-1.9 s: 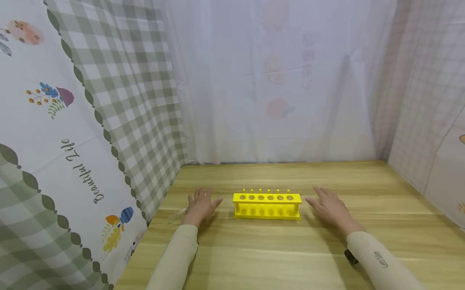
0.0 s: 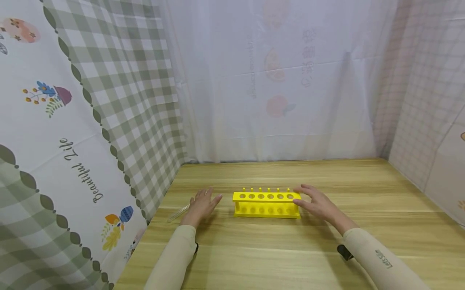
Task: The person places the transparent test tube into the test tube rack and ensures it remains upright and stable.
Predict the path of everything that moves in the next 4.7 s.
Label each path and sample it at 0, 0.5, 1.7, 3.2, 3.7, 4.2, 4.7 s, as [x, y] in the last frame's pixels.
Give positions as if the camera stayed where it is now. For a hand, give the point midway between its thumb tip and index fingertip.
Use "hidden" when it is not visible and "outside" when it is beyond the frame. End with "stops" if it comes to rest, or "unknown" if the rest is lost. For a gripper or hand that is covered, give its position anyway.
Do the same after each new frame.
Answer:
transparent test tube: [187, 206] [187, 206] [187, 206] [192, 203] [193, 204] [196, 198] [204, 186]

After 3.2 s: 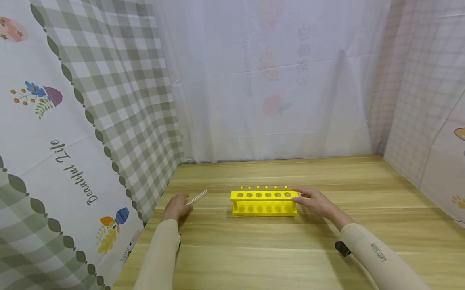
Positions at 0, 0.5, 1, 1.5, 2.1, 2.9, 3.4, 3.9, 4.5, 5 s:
transparent test tube: [189, 203] [189, 204] [192, 199] [201, 186] [206, 175] [216, 169] [223, 168] [229, 168] [232, 169] [234, 173]
left hand: [193, 203] [194, 206] [198, 198] [204, 187] [211, 176] [221, 167] [227, 165] [235, 168] [238, 170] [241, 174]

